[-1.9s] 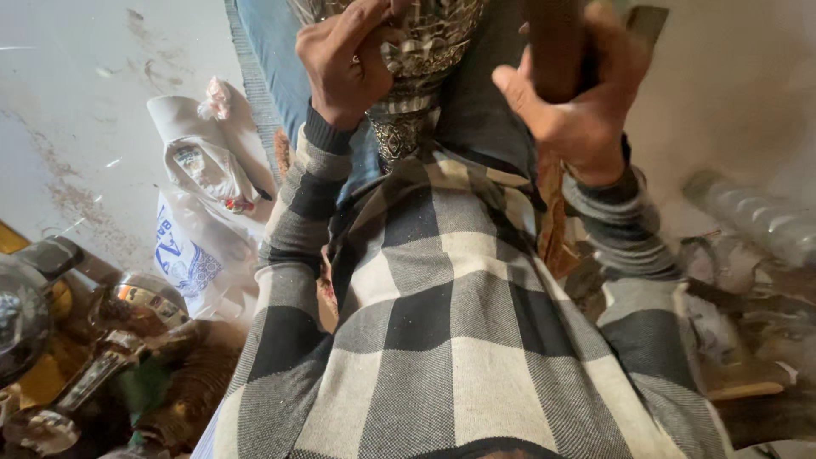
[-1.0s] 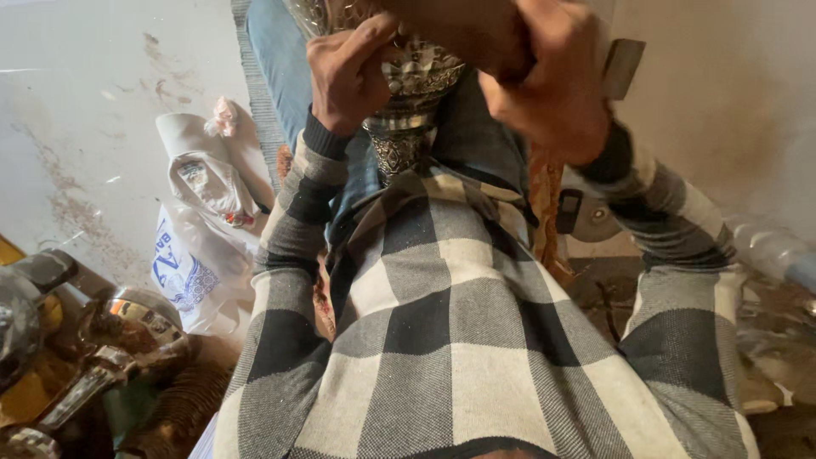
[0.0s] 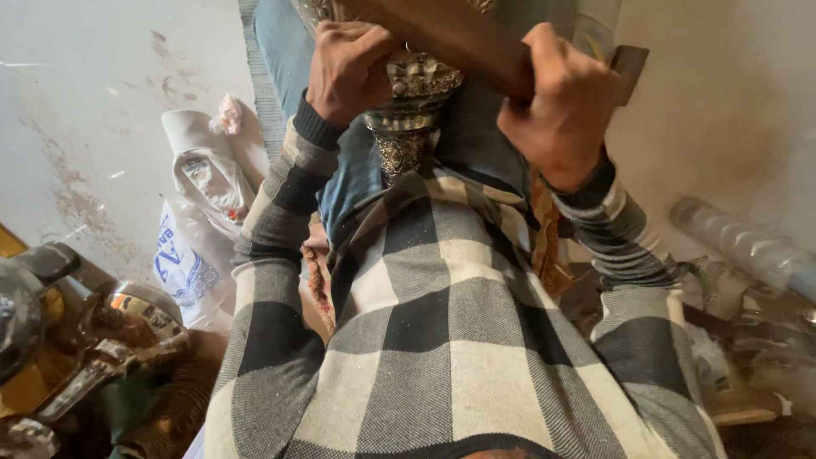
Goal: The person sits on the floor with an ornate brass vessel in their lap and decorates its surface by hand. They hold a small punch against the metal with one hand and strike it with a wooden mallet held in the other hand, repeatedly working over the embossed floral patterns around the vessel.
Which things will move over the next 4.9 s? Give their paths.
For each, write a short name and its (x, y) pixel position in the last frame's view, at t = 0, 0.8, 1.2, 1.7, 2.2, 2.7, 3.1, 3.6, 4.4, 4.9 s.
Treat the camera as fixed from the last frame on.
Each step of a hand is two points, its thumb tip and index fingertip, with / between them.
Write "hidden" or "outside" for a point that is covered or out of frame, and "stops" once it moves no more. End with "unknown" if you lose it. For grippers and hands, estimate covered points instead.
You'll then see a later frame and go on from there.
wooden mallet stick: (446, 32) (523, 23) (607, 12) (529, 42) (514, 66) (507, 49) (521, 45) (518, 52) (524, 55) (527, 53)
small metal punch: hidden hidden hidden outside (400, 16) (421, 33) (421, 28) (435, 26) (445, 32) (443, 36)
ornate embossed brass vessel: (414, 74) (410, 64) (411, 47) (391, 46) (407, 77) (407, 75) (404, 68) (398, 72) stops
left hand: (388, 46)/(403, 35) (382, 45)/(425, 15) (393, 33)/(446, 8) (364, 1)/outside (375, 41)/(404, 43) (375, 38)/(399, 38) (377, 43)/(404, 18) (371, 38)/(409, 5) (378, 29)/(433, 10) (378, 29)/(434, 18)
right hand: (519, 82)/(534, 71) (513, 75)/(538, 67) (523, 85)/(572, 50) (473, 146)/(491, 142) (501, 102)/(556, 74) (516, 64)/(523, 24) (507, 69)/(523, 64) (519, 89)/(539, 82) (520, 115)/(535, 89) (517, 106)/(548, 81)

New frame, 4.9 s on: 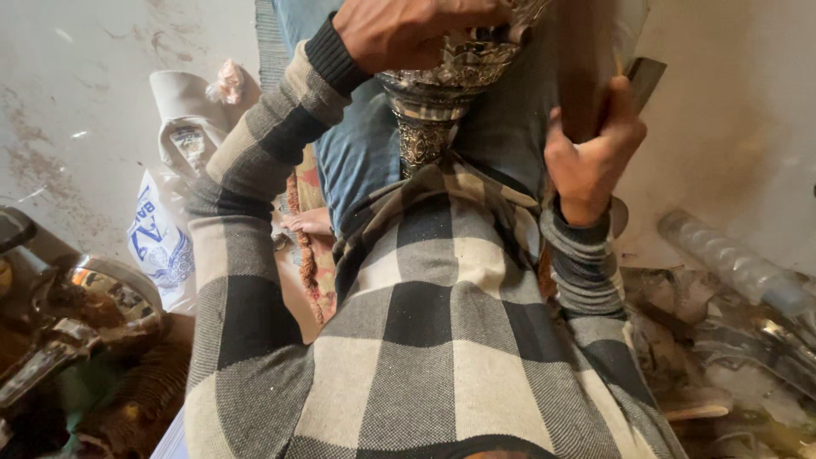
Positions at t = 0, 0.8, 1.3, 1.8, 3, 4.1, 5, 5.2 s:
wooden mallet stick: (584, 61) (569, 64) (549, 60) (538, 42) (506, 24) (525, 32) (555, 47) (563, 47)
small metal punch: (505, 33) (434, 3) hidden hidden hidden hidden (460, 24) (461, 27)
ornate embossed brass vessel: (453, 64) (462, 46) (450, 67) stops
left hand: (437, 16)/(503, 14) outside (411, 19)/(433, 16) (414, 16)/(425, 12) (404, 16)/outside (407, 15)/(435, 2) (408, 36)/(443, 6) (410, 32)/(451, 12)
right hand: (563, 111)/(602, 90) (508, 143)/(528, 132) (533, 88)/(563, 48) (560, 70)/(569, 20) (553, 64)/(561, 8) (578, 59)/(577, 21) (561, 81)/(592, 73) (554, 85)/(585, 69)

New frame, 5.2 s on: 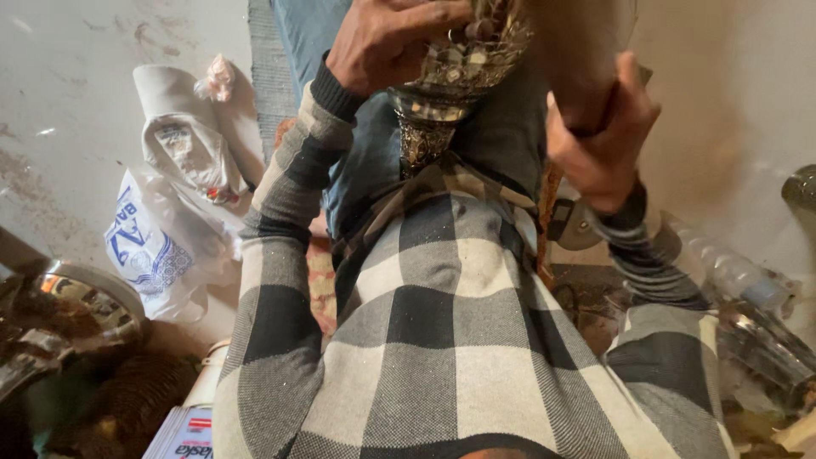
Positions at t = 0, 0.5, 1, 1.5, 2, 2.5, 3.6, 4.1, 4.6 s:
wooden mallet stick: (576, 54) (577, 47) (558, 49) (652, 51) (580, 57) (571, 39) (576, 41) (605, 28) (526, 40)
small metal punch: (472, 31) (482, 35) (492, 35) (498, 37) (496, 37) (495, 37) (497, 35) outside (397, 9)
ornate embossed brass vessel: (456, 66) (452, 66) (441, 71) (445, 70) (437, 68) (436, 67) (433, 69) (452, 30) (446, 54)
left hand: (419, 34)/(464, 15) (416, 29)/(475, 11) (441, 31)/(497, 7) (437, 41)/(496, 12) (445, 46)/(504, 13) (442, 41)/(507, 8) (442, 39)/(500, 6) (421, 8)/outside (379, 9)/outside
right hand: (566, 91)/(598, 76) (557, 104)/(582, 103) (560, 120)/(575, 109) (560, 110)/(583, 103) (555, 120)/(575, 113) (570, 130)/(583, 121) (544, 123)/(566, 119) (521, 126)/(543, 113) (533, 103)/(553, 57)

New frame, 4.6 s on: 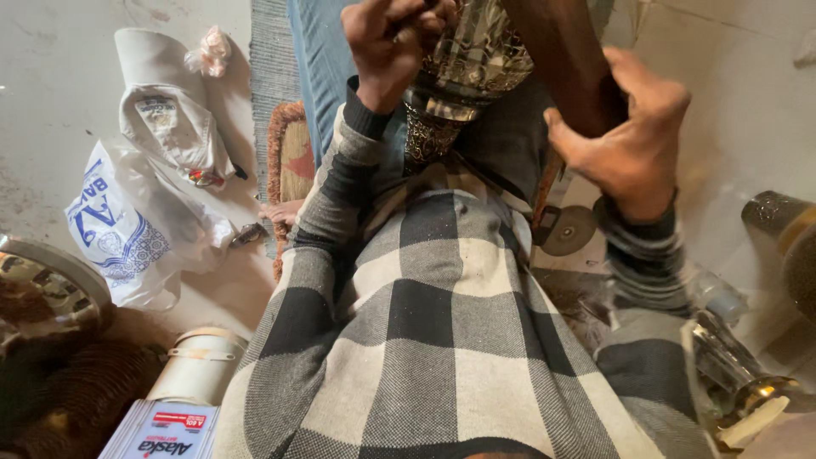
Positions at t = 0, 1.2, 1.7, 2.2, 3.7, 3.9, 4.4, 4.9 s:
wooden mallet stick: (561, 54) hidden hidden (506, 12) outside (522, 2) (517, 5) (549, 8)
small metal punch: (431, 6) hidden hidden hidden hidden hidden hidden outside
left hand: (410, 4)/outside (419, 7)/outside (409, 9)/outside (417, 10)/outside (424, 1)/outside outside outside outside

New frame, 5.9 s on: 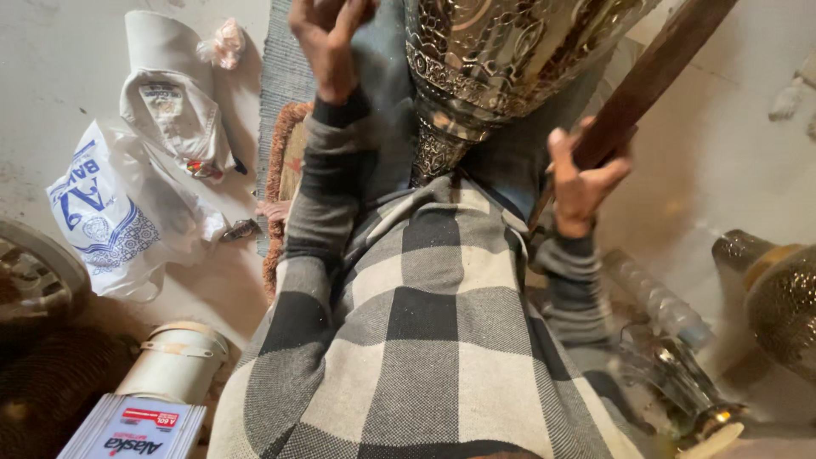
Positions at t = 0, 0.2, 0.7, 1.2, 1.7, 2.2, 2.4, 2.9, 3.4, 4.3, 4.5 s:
wooden mallet stick: (657, 70) (605, 120) (586, 115) (595, 65) (542, 2) outside (539, 1) outside outside outside outside
small metal punch: hidden hidden (413, 6) (429, 13) (431, 8) (437, 17) outside outside outside outside outside
ornate embossed brass vessel: (500, 51) (500, 51) (500, 51) (490, 65) (489, 65) (489, 71) (488, 65) (489, 56) (487, 58) (498, 52) (502, 49)
left hand: outside (343, 14)/outside (399, 22)/outside (425, 24)/outside (437, 22)/outside (431, 22)/(440, 3) (420, 18)/outside (430, 11)/outside (431, 16)/outside (447, 5)/outside (447, 4)/outside
right hand: (556, 134)/(590, 131) (529, 171)/(554, 172) (527, 168)/(535, 172) (582, 109)/(625, 78) (568, 76)/outside (565, 69)/outside (573, 70)/(592, 18) (552, 34)/outside (533, 79)/outside (553, 28)/outside (541, 9)/outside

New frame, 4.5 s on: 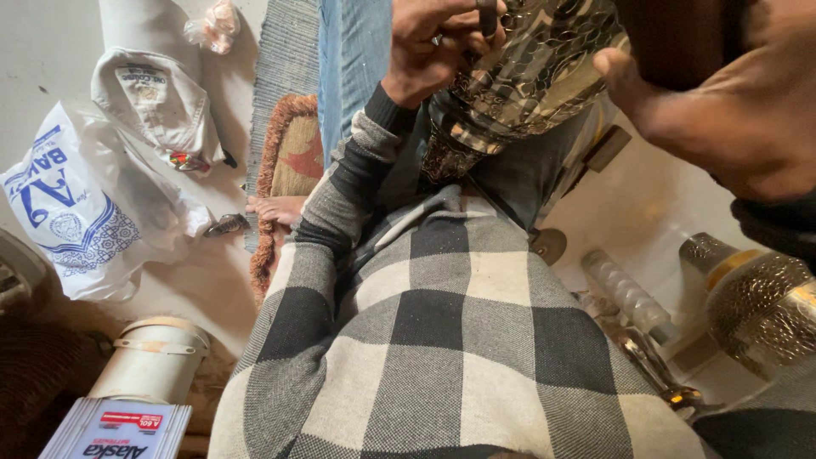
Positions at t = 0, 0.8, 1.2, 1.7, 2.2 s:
wooden mallet stick: (676, 38) (601, 35) (584, 35) (634, 39) (585, 29)
small metal punch: (487, 17) (491, 18) (490, 29) (499, 18) (499, 29)
right hand: (607, 74)/(635, 36) (604, 109)/(640, 33) (618, 112)/(666, 43) (613, 94)/(639, 36) (633, 102)/(659, 24)

